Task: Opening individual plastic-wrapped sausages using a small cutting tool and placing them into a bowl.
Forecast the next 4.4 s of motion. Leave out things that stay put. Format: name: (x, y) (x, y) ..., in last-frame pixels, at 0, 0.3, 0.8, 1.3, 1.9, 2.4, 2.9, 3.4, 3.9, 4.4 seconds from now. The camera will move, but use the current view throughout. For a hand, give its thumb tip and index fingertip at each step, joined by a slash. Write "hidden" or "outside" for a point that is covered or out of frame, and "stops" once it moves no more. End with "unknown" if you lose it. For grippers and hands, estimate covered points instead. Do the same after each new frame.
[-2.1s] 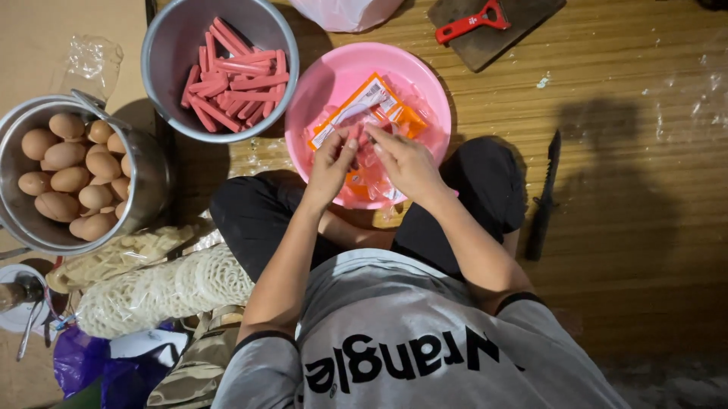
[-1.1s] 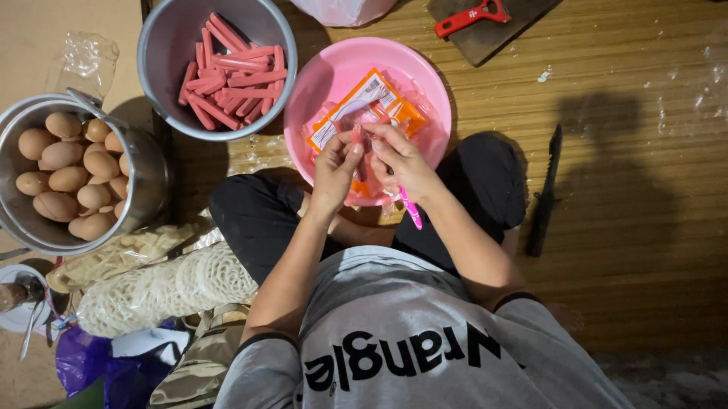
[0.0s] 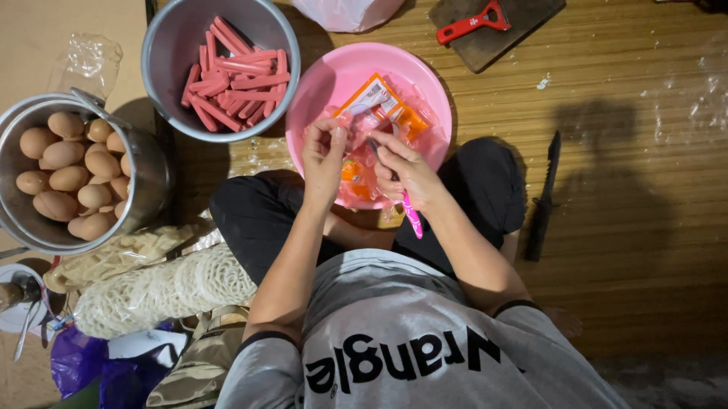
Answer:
small pink-handled knife: (404, 195) (409, 194) (409, 193) (435, 178) (402, 195) (430, 179) (418, 183) (427, 185) (459, 196) (435, 201)
pink sausage: (340, 125) (360, 137) (367, 143) (320, 119) (346, 134) (308, 121) (260, 60) (271, 52) stops
pink sausage: hidden hidden hidden hidden hidden hidden hidden (373, 111) (369, 132) (360, 146)
left hand: (339, 127)/(340, 119) (353, 141)/(359, 139) (367, 148)/(367, 133) (296, 122)/(299, 125) (346, 132)/(341, 137) (276, 122)/(283, 134) (335, 103)/(334, 91) (371, 116)/(374, 106) (371, 137)/(373, 125) (360, 144)/(369, 140)
right hand: (382, 150)/(372, 133) (388, 147)/(376, 128) (386, 148)/(375, 134) (428, 124)/(423, 110) (377, 146)/(369, 126) (425, 124)/(416, 125) (398, 138)/(398, 142) (413, 130)/(405, 125) (388, 149)/(378, 128) (397, 135)/(389, 116)

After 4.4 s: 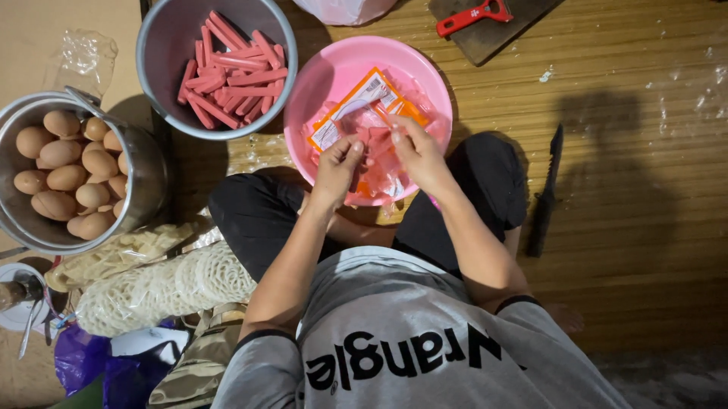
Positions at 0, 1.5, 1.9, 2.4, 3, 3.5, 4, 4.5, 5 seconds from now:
small pink-handled knife: (433, 201) (405, 193) (403, 194) (432, 177) (399, 196) (402, 196) (409, 214) (413, 201) (416, 189)
pink sausage: (358, 145) (359, 142) (359, 141) (311, 121) (337, 126) (351, 131) (350, 130) (357, 133) (338, 141)
left hand: (358, 143)/(367, 139) (346, 138)/(353, 132) (347, 134)/(354, 117) (273, 115)/(284, 106) (325, 124)/(323, 118) (340, 130)/(340, 121) (339, 127)/(339, 119) (344, 130)/(347, 122) (337, 128)/(344, 101)
right hand: (395, 135)/(386, 115) (386, 145)/(376, 131) (380, 147)/(377, 139) (425, 123)/(419, 115) (383, 143)/(376, 127) (389, 142)/(382, 124) (380, 152)/(372, 129) (380, 153)/(368, 131) (409, 145)/(397, 125)

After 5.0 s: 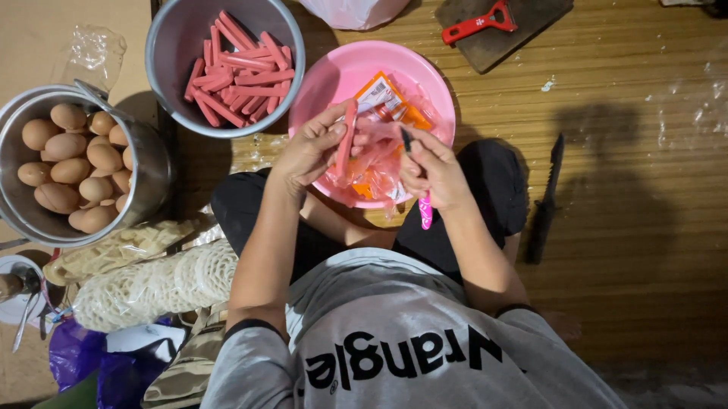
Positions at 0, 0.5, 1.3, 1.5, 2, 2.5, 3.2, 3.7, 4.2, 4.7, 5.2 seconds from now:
small pink-handled knife: (421, 189) (428, 189) (422, 193) (438, 210) (472, 195) (475, 185) (415, 199) (409, 186) (416, 184) (417, 187) (431, 180)
pink sausage: (346, 139) (191, 70) stops
pink sausage: hidden hidden (360, 117) (370, 114) (379, 130) (379, 140) (373, 132) (368, 125) (365, 127) (378, 138) (346, 128)
left hand: (344, 126)/(351, 101) (313, 89)/(320, 80) (378, 121)/(373, 106) (368, 118)/(374, 104) (389, 135)/(391, 124) (388, 148)/(387, 134) (377, 138)/(375, 126) (368, 127)/(370, 112) (360, 127)/(368, 123) (367, 133)/(378, 132) (324, 111)/(338, 111)
right hand: (415, 145)/(404, 125) (410, 146)/(412, 154) (407, 148)/(401, 136) (406, 139)/(399, 119) (401, 144)/(393, 122) (409, 147)/(396, 125) (392, 140)/(381, 122) (395, 136)/(387, 120) (400, 137)/(389, 116) (400, 139)/(390, 123) (421, 125)/(413, 113)

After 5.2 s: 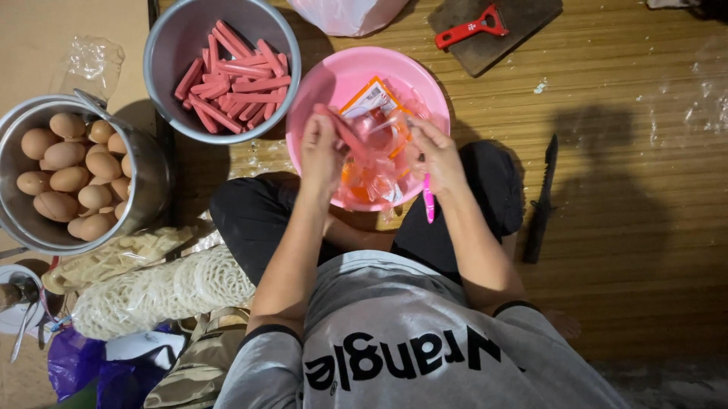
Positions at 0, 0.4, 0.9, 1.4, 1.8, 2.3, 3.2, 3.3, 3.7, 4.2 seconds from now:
small pink-handled knife: (427, 182) (448, 169) (418, 203) (400, 181) (380, 157) (391, 178) (409, 212) (411, 215) (401, 196) (406, 191)
pink sausage: (342, 132) (315, 120) (332, 126) (338, 126) (349, 132) (356, 133) (350, 134) stops
left hand: (321, 116)/(334, 116) (291, 116)/(298, 103) (310, 114)/(316, 99) (317, 115)/(325, 102) (329, 120)/(339, 111) (341, 116)/(353, 114) (331, 117)/(344, 118) (330, 115)/(343, 113) (331, 114)/(346, 104) (379, 145)/(356, 109)
right hand: (416, 129)/(408, 116) (448, 122)/(444, 106) (395, 149)/(393, 144) (377, 157)/(369, 133) (373, 162)/(365, 138) (377, 166)/(367, 150) (378, 163)/(369, 147) (381, 164)/(371, 148) (391, 148)/(378, 136) (398, 144)/(392, 134)

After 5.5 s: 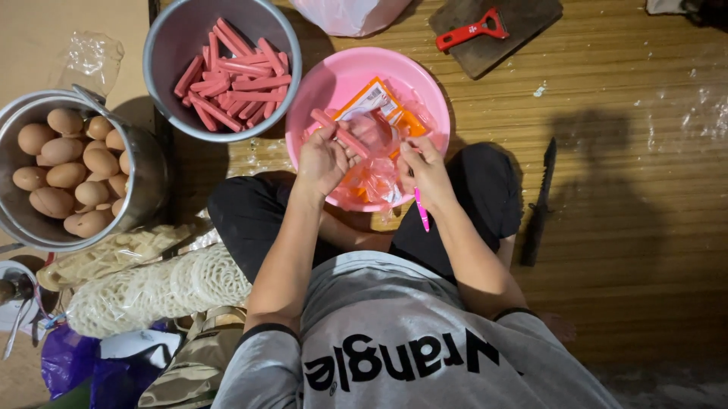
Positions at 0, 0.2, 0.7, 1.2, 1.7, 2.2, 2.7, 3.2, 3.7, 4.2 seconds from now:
small pink-handled knife: (415, 191) (406, 199) (426, 185) (411, 199) (409, 199) (409, 190) (407, 191) (408, 190) (432, 189) (457, 188)
pink sausage: (341, 134) (351, 139) (345, 143) (335, 145) (245, 64) (259, 52) stops
pink sausage: hidden hidden hidden hidden hidden hidden hidden (339, 117) (355, 131) (363, 150)
left hand: (331, 123)/(344, 123) (339, 136)/(350, 137) (340, 128)/(355, 129) (331, 130)/(342, 144) (308, 73)/(300, 68) (373, 113)/(373, 113) (364, 120)/(365, 120) (328, 103)/(330, 98) (370, 137)/(362, 123) (375, 151)/(372, 140)
right hand: (406, 146)/(401, 141) (385, 156)/(383, 151) (421, 138)/(421, 134) (386, 162)/(377, 149) (382, 159)/(392, 175) (387, 147)/(391, 153) (385, 149)/(388, 154) (391, 149)/(383, 133) (374, 150)/(368, 128) (395, 136)/(389, 108)

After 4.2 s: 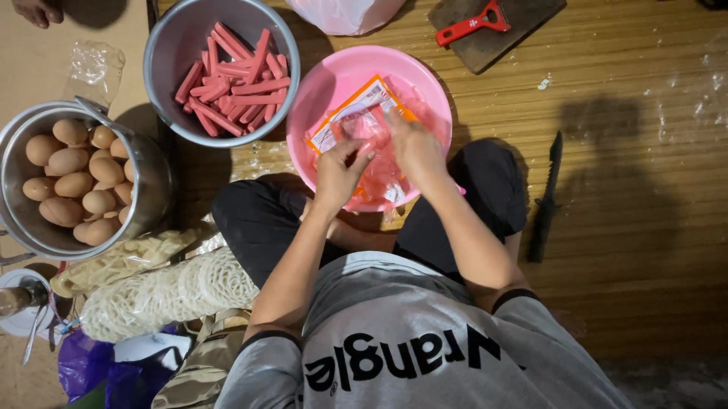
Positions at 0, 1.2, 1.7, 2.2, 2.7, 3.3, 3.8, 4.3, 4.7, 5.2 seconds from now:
small pink-handled knife: (458, 189) (396, 191) (399, 191) (402, 191) (424, 177) (402, 210) (410, 198) (419, 187) (408, 189) (411, 187)
pink sausage: (363, 152) (340, 130) (341, 135) (356, 138) (293, 118) (327, 126) (345, 136) (235, 64) (307, 88) (265, 81)
left hand: (375, 153)/(372, 142) (345, 127)/(351, 124) (346, 135)/(352, 140) (345, 135)/(349, 126) (256, 111)/(269, 102) (313, 116)/(316, 107) (335, 117)/(340, 116) (260, 66)/(262, 57) (320, 92)/(302, 78) (293, 89)/(290, 87)
right hand: (394, 137)/(388, 109) (378, 144)/(369, 130) (381, 148)/(371, 129) (384, 142)/(374, 131) (414, 125)/(415, 129) (372, 149)/(365, 130) (359, 158)/(347, 138) (405, 138)/(396, 129) (389, 146)/(383, 135) (399, 137)/(394, 129)

